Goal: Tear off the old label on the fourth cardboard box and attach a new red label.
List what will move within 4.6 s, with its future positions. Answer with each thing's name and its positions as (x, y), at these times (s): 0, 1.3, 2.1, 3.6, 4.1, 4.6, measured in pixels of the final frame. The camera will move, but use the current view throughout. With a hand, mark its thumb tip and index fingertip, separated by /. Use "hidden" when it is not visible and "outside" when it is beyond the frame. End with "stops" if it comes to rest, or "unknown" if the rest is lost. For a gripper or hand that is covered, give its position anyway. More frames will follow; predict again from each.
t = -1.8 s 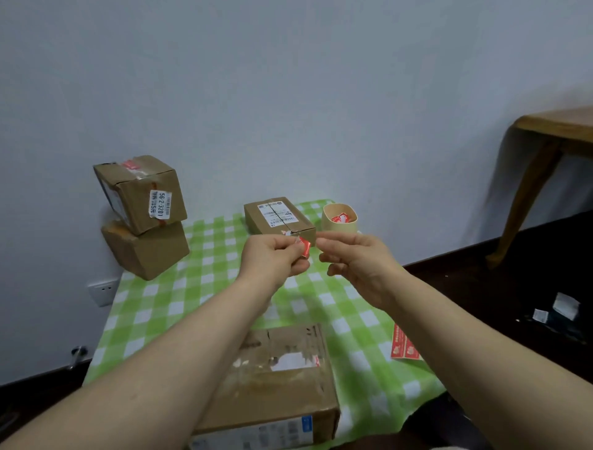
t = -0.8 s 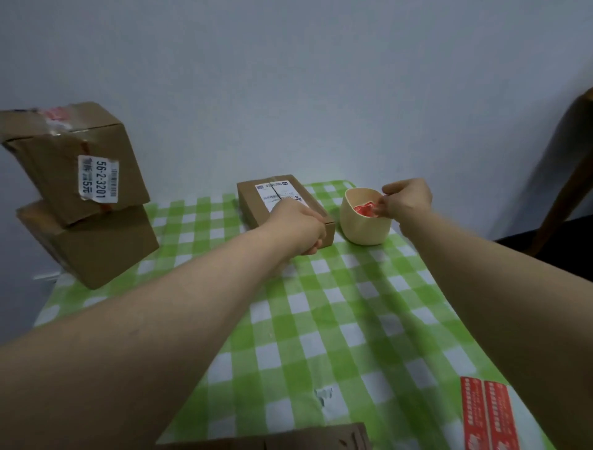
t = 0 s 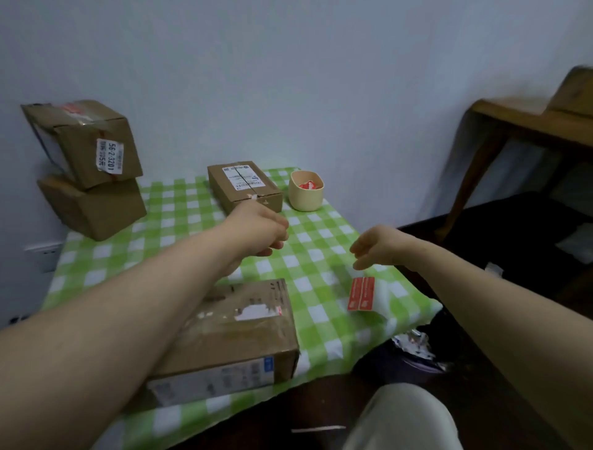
white backing sheet with red labels: (369, 295) (222, 240) (188, 236) (199, 270) (205, 249) (302, 246)
new red label: hidden hidden hidden hidden (176, 225) (215, 206)
left hand: (287, 237)/(291, 232) (227, 248)/(221, 219) (141, 229)/(153, 220) (184, 242)/(194, 242) (166, 222)/(164, 224) (201, 201)/(195, 205)
right hand: (354, 266)/(352, 252) (234, 269)/(213, 248) (207, 225)/(199, 216) (221, 211)/(201, 243) (229, 246)/(228, 252) (332, 252)/(334, 254)

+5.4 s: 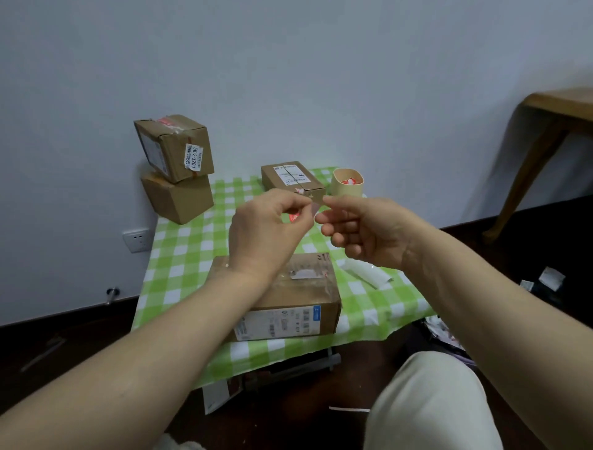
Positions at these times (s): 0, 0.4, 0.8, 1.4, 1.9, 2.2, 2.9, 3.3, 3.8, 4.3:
new red label: (295, 216) (304, 219) (287, 228) (247, 240) (241, 257) (241, 269) (240, 276) stops
left hand: (314, 201)/(314, 204) (308, 219)/(304, 211) (267, 215)/(253, 213) (220, 235)/(220, 239) (218, 254)/(217, 260) (220, 262)/(218, 265) (215, 265)/(218, 269) (215, 269)/(218, 273) (213, 269)/(213, 277) (215, 273)/(217, 278)
right hand: (319, 203)/(320, 223) (305, 214)/(313, 224) (298, 228)/(305, 238) (264, 244)/(271, 251) (252, 255)/(266, 264) (249, 265)/(267, 273) (251, 269)/(266, 281) (251, 272)/(265, 283) stops

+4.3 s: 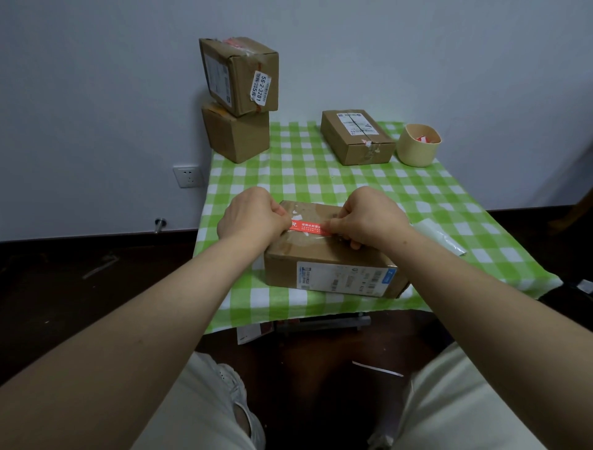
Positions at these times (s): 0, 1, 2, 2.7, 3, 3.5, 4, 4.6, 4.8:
taped cardboard box with blue-and-white shipping label: (334, 254) (334, 254) (334, 254) (334, 254) (334, 254) (334, 254) (334, 248) (322, 213) (317, 224)
new red label: (309, 227) (309, 228) (309, 228) (309, 228) (309, 228) (309, 228) (307, 226) (286, 194) hidden
left hand: (283, 215)/(284, 221) (298, 275)/(304, 207) (316, 280)/(308, 203) (310, 276)/(297, 199) (311, 281)/(305, 205) (308, 272)/(295, 203) (293, 238)/(293, 237) (276, 189)/(275, 207) (243, 157)/(273, 194)
right hand: (319, 222)/(336, 234) (305, 282)/(305, 212) (304, 297)/(314, 211) (321, 291)/(334, 209) (307, 290)/(312, 211) (320, 291)/(323, 213) (389, 290)/(389, 192) (372, 266)/(394, 153) (375, 232)/(372, 187)

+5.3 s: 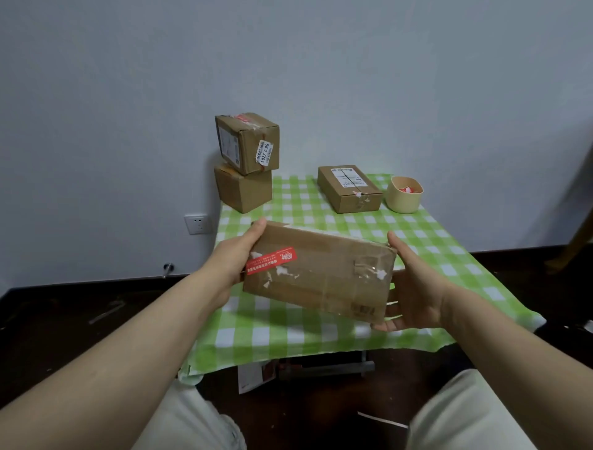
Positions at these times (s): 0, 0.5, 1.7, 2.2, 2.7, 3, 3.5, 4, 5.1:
taped cardboard box with blue-and-white shipping label: (319, 272) (333, 274) (296, 279) (294, 289) stops
old red label: (271, 261) (292, 274) (329, 276) (331, 285) stops
left hand: (267, 219)/(276, 243) (278, 251)/(268, 267) (270, 250)/(266, 280) (300, 274)/(305, 252) (303, 276)/(312, 248) (338, 310)/(328, 255) (339, 314)/(322, 251) (324, 303)/(318, 251) (324, 303)/(318, 250)
right hand: (386, 235)/(362, 286) (386, 233)/(368, 268) (327, 321)/(339, 230) (323, 269)/(315, 262) (341, 264)/(331, 261) (359, 271)/(347, 269) (354, 278)/(347, 272) (315, 278)/(306, 275) (315, 275)/(311, 280)

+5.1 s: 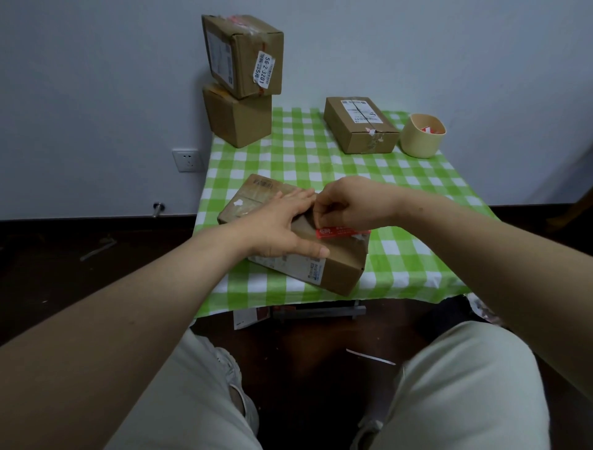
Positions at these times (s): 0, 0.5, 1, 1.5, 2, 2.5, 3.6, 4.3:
old red label: (339, 232) (339, 232) (339, 232) (339, 232) (333, 232) (329, 232) (351, 226) (355, 225)
left hand: (330, 250)/(326, 191) (330, 249)/(327, 190) (329, 251)/(326, 193) (330, 252)/(324, 191) (330, 251)/(327, 193) (329, 252)/(326, 198) (329, 253)/(325, 206) (329, 254)/(337, 216)
right hand: (321, 220)/(316, 224) (321, 230)/(312, 225) (320, 224)/(314, 222) (321, 228)/(309, 222) (319, 223)/(311, 217) (316, 224)/(312, 220) (333, 209)/(334, 211) (342, 205)/(341, 209)

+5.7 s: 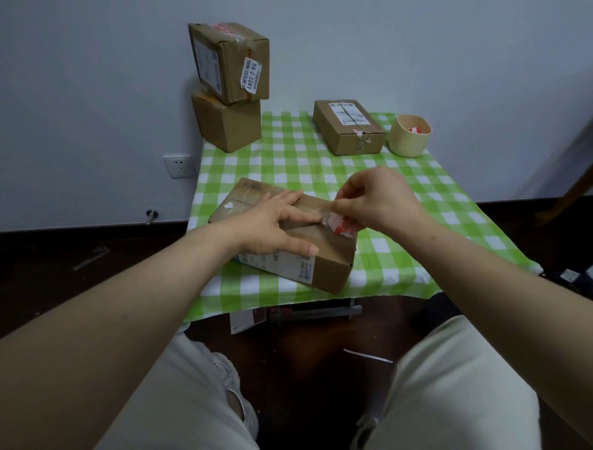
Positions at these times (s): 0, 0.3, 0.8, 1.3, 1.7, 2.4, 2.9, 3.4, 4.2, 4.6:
left hand: (318, 252)/(330, 216) (319, 251)/(331, 215) (319, 251)/(332, 221) (319, 250)/(335, 216) (343, 222)/(327, 228) (337, 210)/(313, 174) (367, 243)/(359, 204) (365, 246)/(352, 202) stops
right hand: (332, 204)/(336, 208) (336, 206)/(331, 182) (337, 205)/(336, 187) (344, 201)/(348, 182) (345, 179)/(347, 180) (373, 206)/(363, 186) (367, 233)/(363, 232) (357, 225)/(354, 216) (355, 231)/(354, 225) (358, 221)/(353, 218)

